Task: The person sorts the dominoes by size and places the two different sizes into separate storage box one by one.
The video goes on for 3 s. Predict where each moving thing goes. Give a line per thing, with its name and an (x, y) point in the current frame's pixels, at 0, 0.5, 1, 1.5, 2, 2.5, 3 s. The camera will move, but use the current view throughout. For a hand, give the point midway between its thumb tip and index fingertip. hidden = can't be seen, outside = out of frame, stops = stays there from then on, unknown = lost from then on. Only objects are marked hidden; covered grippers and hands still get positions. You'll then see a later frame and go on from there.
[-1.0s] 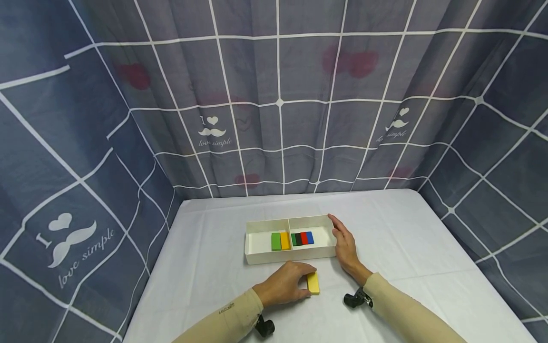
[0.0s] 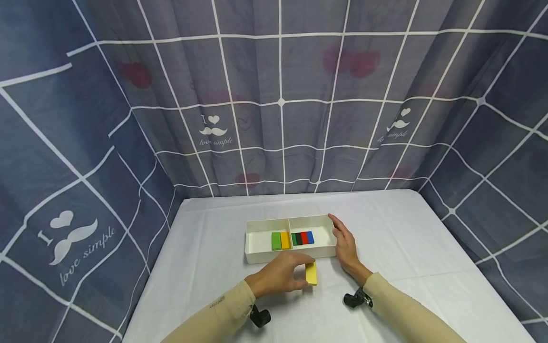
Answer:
large yellow domino: (311, 273) (301, 253) (281, 235) (270, 233) (268, 236) (267, 240) (269, 242)
left hand: (311, 277) (299, 256) (279, 238) (269, 235) (266, 237) (267, 242) (268, 244)

